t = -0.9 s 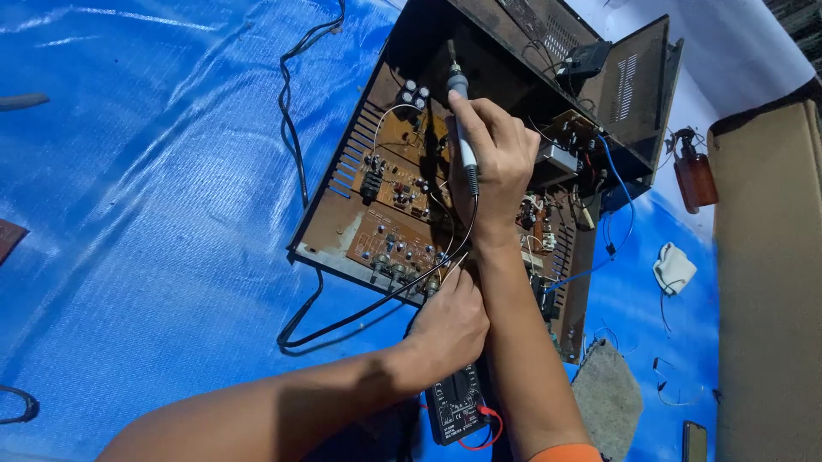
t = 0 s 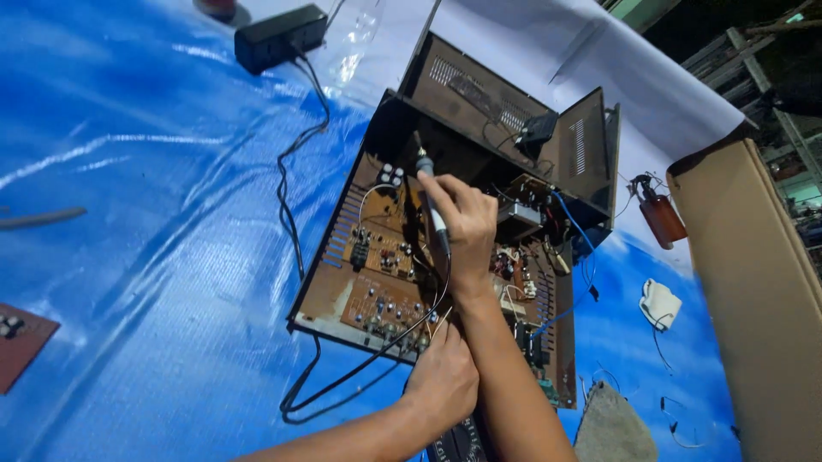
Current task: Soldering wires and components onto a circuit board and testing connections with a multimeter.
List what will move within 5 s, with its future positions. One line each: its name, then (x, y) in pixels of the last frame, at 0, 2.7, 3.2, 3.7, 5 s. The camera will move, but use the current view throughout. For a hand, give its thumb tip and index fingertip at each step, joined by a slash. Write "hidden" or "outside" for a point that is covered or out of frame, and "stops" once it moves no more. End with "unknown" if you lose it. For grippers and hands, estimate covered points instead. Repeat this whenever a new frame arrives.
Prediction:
right hand: (421, 199)/(422, 173) (424, 194)/(421, 169) (430, 188)/(426, 172) (430, 189)/(429, 167) (437, 185)/(427, 170)

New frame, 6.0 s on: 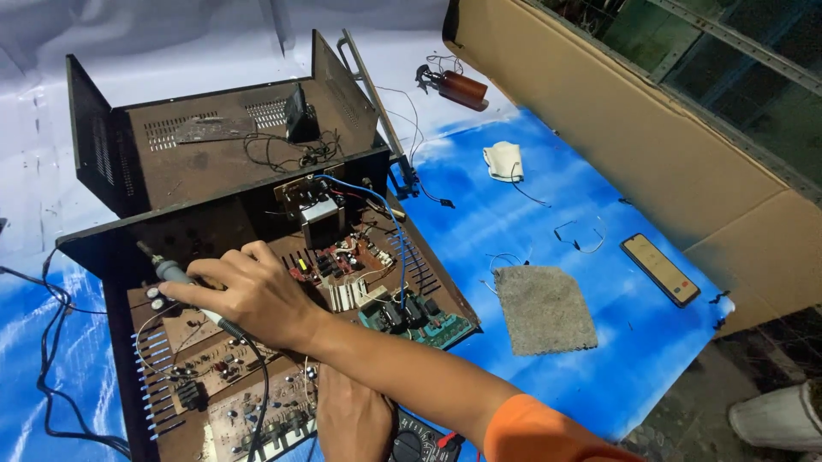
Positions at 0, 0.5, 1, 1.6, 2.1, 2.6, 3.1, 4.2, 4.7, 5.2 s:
right hand: (201, 280)/(166, 285) (203, 280)/(163, 284) (203, 286)/(161, 283) (204, 288)/(162, 285) (197, 294)/(161, 289) (180, 306)/(156, 291) (178, 314)/(157, 290) (181, 313)/(160, 290) (178, 308)/(157, 292) (161, 312)/(166, 300)

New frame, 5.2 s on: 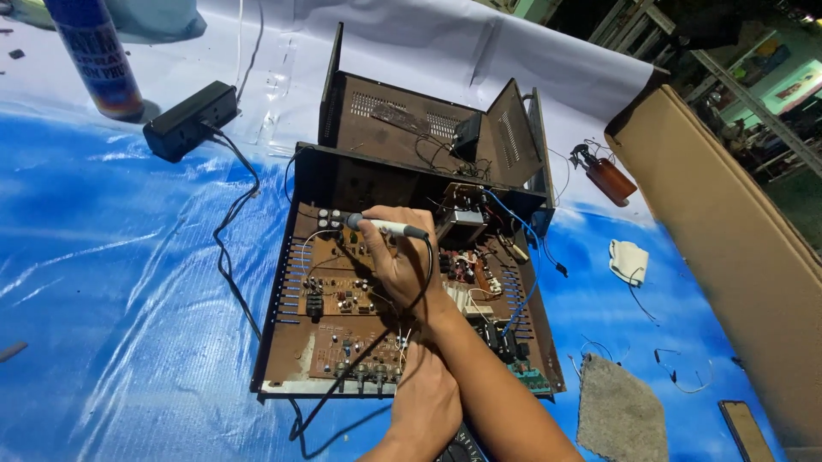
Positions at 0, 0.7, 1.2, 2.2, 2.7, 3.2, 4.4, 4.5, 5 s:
gray and white soldering iron: (378, 227) (357, 196) (349, 187) (350, 186) (372, 187) (366, 199) stops
left hand: (451, 380)/(451, 342) (453, 385)/(440, 366) (455, 383)/(444, 357) (460, 373)/(463, 330) (458, 381)/(457, 337) (459, 383)/(457, 340) stops
right hand: (364, 226)/(365, 221) (343, 195)/(348, 214) (333, 184)/(343, 197) (336, 177)/(343, 188) (359, 180)/(362, 193) (355, 195)/(359, 202) (357, 193)/(371, 215) stops

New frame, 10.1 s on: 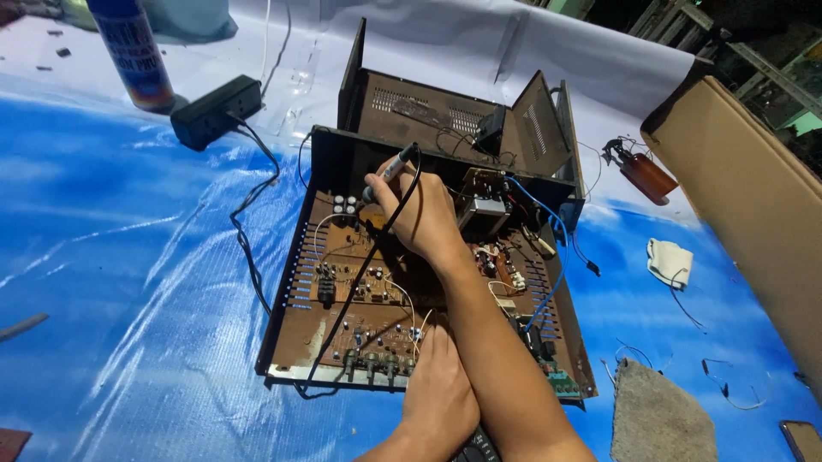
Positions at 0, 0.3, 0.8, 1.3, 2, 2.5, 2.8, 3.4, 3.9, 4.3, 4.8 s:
left hand: (470, 373)/(469, 335) (466, 371)/(465, 337) (464, 374)/(466, 337) (463, 374)/(461, 337) (466, 373)/(467, 331) (470, 378)/(460, 328) (477, 376)/(471, 365) (459, 393)/(406, 329) (429, 375)/(381, 320) (426, 396)/(382, 324) (413, 429)/(384, 353)

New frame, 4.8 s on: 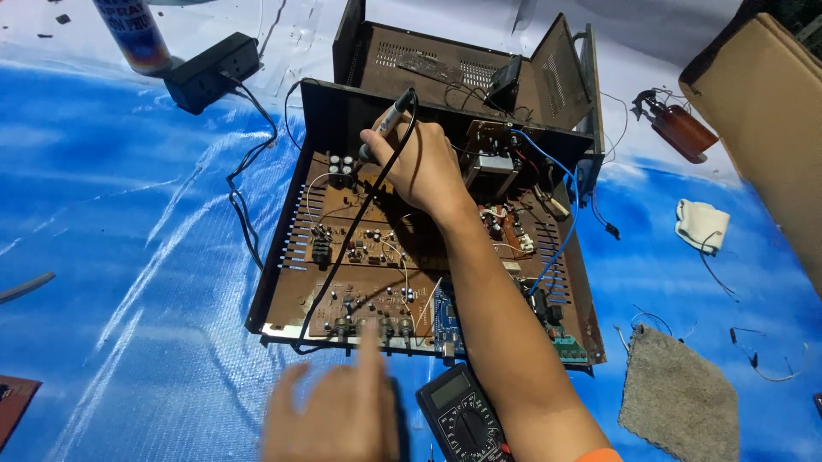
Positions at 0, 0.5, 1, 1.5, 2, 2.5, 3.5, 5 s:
left hand: (400, 390)/(373, 315) (253, 211)/(239, 222) (283, 228)/(286, 258) (276, 242)/(275, 245) (277, 248)/(278, 256) (276, 247)/(277, 250) stops
right hand: (366, 132)/(372, 147) (362, 131)/(376, 145) (364, 132)/(374, 138) (364, 134)/(372, 140) (357, 138)/(367, 140) (361, 159)/(377, 163) stops

